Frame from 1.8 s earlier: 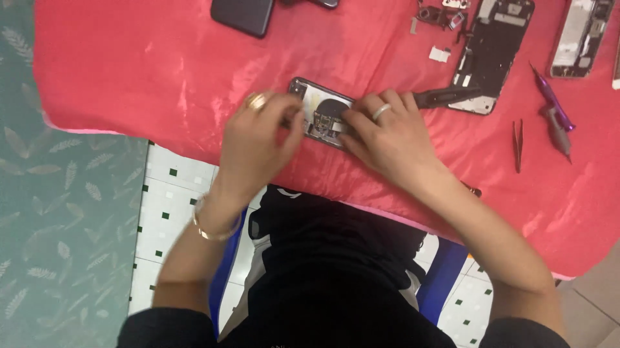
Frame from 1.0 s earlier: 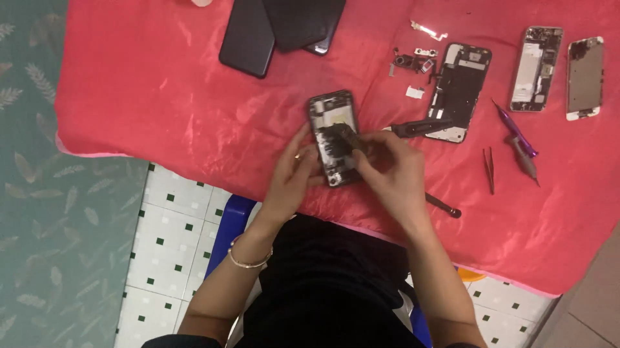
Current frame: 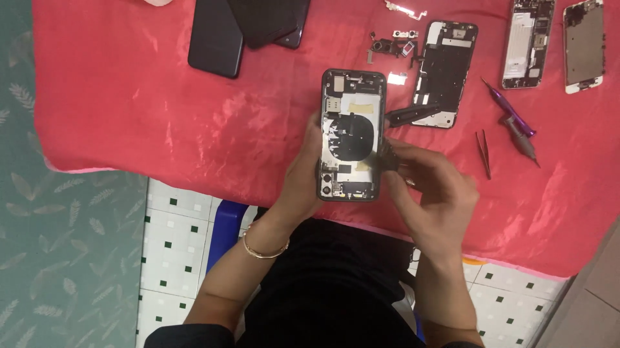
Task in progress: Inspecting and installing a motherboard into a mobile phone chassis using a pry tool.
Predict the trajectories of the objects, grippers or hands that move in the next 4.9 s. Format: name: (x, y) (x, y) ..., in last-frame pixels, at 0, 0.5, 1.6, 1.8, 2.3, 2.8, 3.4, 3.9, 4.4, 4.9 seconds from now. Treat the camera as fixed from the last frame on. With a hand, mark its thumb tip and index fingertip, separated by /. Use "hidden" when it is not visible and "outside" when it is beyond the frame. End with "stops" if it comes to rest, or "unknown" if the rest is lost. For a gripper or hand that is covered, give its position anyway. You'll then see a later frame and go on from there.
open black phone chassis: (352, 135) (363, 140) (366, 149) (365, 146) (359, 148) (357, 150) (348, 153) stops
small phone motherboard: (387, 157) (387, 169) (368, 163) (364, 164) (361, 165) (364, 173) (350, 182) (350, 178) (349, 172) (348, 170)
left hand: (322, 124)/(336, 97) (325, 140)/(349, 116) (331, 137)/(374, 119) (327, 145)/(381, 127) (324, 154)/(391, 140) (339, 147)/(343, 119) (321, 136)/(348, 127) (317, 140)/(351, 141) (319, 146)/(354, 133) (319, 148)/(350, 137)
right hand: (386, 172)/(401, 153) (390, 182)/(396, 171) (370, 180)/(381, 163) (366, 180)/(379, 164) (363, 179)/(378, 164) (370, 186)/(380, 172) (356, 188)/(365, 178) (355, 187)/(367, 177) (355, 177)/(366, 170) (352, 175)/(366, 168)

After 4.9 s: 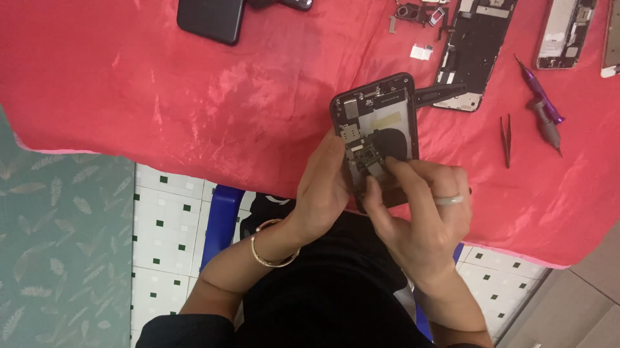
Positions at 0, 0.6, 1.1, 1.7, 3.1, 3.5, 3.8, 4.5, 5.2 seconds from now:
open black phone chassis: (376, 141) (378, 142) (378, 139) (374, 139) (368, 129) stops
left hand: (338, 137)/(374, 124) (342, 138)/(376, 124) (343, 138)/(376, 122) (340, 137)/(373, 118) (342, 135)/(356, 103) (342, 134)/(355, 103) (342, 134)/(355, 101) (343, 133)/(358, 102) (346, 135)/(360, 105)
right hand: (375, 169)/(392, 162) (373, 168)/(389, 163) (371, 167)/(387, 162) (372, 166)/(387, 157) (396, 172)/(401, 161) (388, 171)/(392, 162) (383, 170)/(389, 166) (384, 166)/(387, 165) (379, 172)/(387, 165)

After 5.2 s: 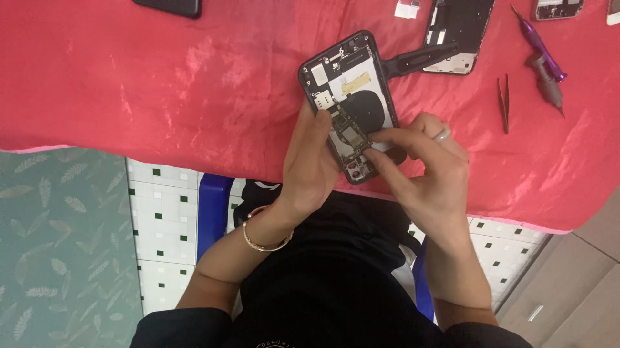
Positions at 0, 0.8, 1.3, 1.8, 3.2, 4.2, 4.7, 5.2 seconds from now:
open black phone chassis: (352, 106) (351, 105) (349, 102) (350, 104) (350, 105) (361, 103) (364, 88) (339, 63)
small phone motherboard: (349, 133) (347, 131) (346, 128) (346, 131) (347, 134) (353, 128) (352, 110) (332, 87)
black precision screwdriver: hidden hidden (463, 159) (463, 159) (463, 159) (447, 153) (470, 138) (462, 131)
left hand: (324, 110)/(340, 75) (322, 107)/(338, 72) (320, 105)/(337, 68) (321, 105)/(337, 68) (339, 115)/(340, 81) (355, 118)/(350, 74) (368, 99)/(357, 49) (342, 78)/(325, 31)
right hand: (366, 148)/(373, 141) (367, 145)/(375, 139) (367, 142)/(375, 135) (366, 145)/(372, 138) (367, 143)/(372, 140) (421, 149)/(436, 134) (455, 141)/(465, 132) (499, 107)/(524, 90)

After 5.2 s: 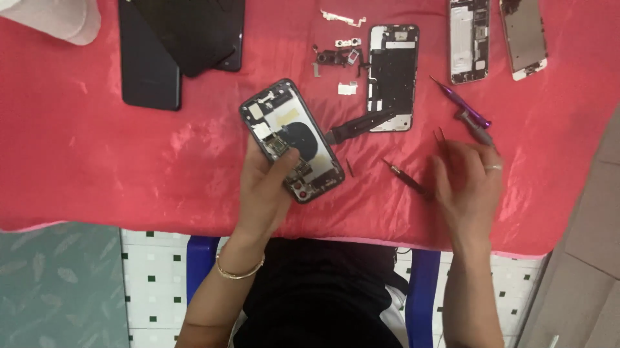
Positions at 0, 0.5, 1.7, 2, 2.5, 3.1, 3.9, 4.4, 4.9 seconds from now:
open black phone chassis: (292, 140) (269, 158) (295, 167) (301, 171) (305, 170) (304, 173) (308, 174) (311, 173) (310, 180)
small phone motherboard: (288, 159) (265, 176) (290, 179) (293, 183) (298, 182) (296, 183) (300, 186) (304, 184) (302, 190)
black-handled flat pry tool: (356, 127) (353, 132) (354, 188) (346, 189) (352, 182) (344, 185) (344, 177) (346, 178) (360, 181)
left hand: (294, 151)/(277, 117) (268, 171)/(249, 130) (298, 169)/(301, 139) (305, 172)/(310, 149) (304, 165)/(317, 147) (313, 174)/(317, 160) (311, 172)/(318, 158) (319, 177)/(323, 152) (311, 193)/(321, 161)
right hand: (434, 158)/(449, 144) (363, 133)/(357, 128) (356, 188)/(327, 191) (349, 201)/(328, 178) (330, 182)/(318, 184) (318, 188)/(306, 187) (319, 190)/(316, 183) (322, 192)/(322, 188) (329, 204)/(322, 188)

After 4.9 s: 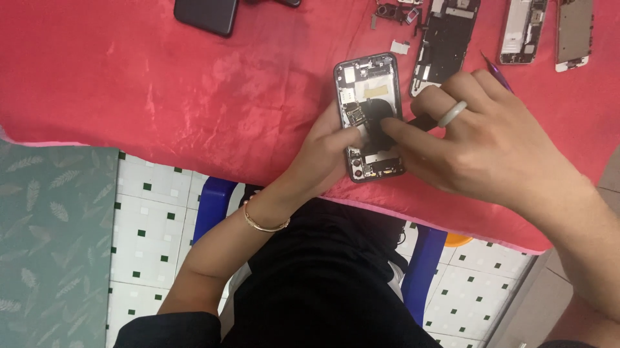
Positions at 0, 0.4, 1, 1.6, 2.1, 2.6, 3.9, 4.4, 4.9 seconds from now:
black-handled flat pry tool: (421, 124) (429, 125) (428, 140) (429, 149) (429, 147) (443, 136) (438, 138) (435, 146) (426, 153)
left hand: (369, 130)/(384, 100) (379, 141)/(379, 92) (376, 140)/(376, 91) (373, 147)/(373, 92) (374, 148)/(374, 91) (380, 149)/(375, 88) (376, 151)/(374, 91) (371, 146)/(371, 88) (370, 147)/(371, 87)
right hand: (390, 140)/(391, 118) (406, 135)/(400, 119) (422, 142)/(426, 122) (423, 151)/(428, 132) (422, 148)/(427, 131) (447, 130)/(457, 120) (439, 131)/(445, 129) (439, 139)/(443, 136) (428, 149)/(437, 139)

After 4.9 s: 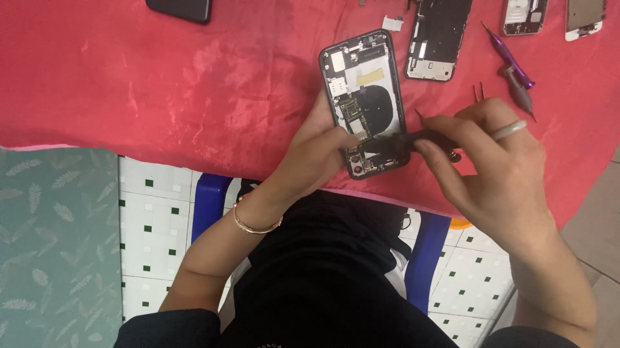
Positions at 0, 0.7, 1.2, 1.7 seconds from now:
open black phone chassis: (364, 104) (366, 113) stops
left hand: (358, 137)/(357, 72) (366, 128)/(367, 83) (364, 130)/(369, 86) (363, 127)/(367, 82)
right hand: (421, 136)/(430, 125) (394, 131)/(398, 125) (395, 134)/(397, 121) (428, 127)/(433, 117)

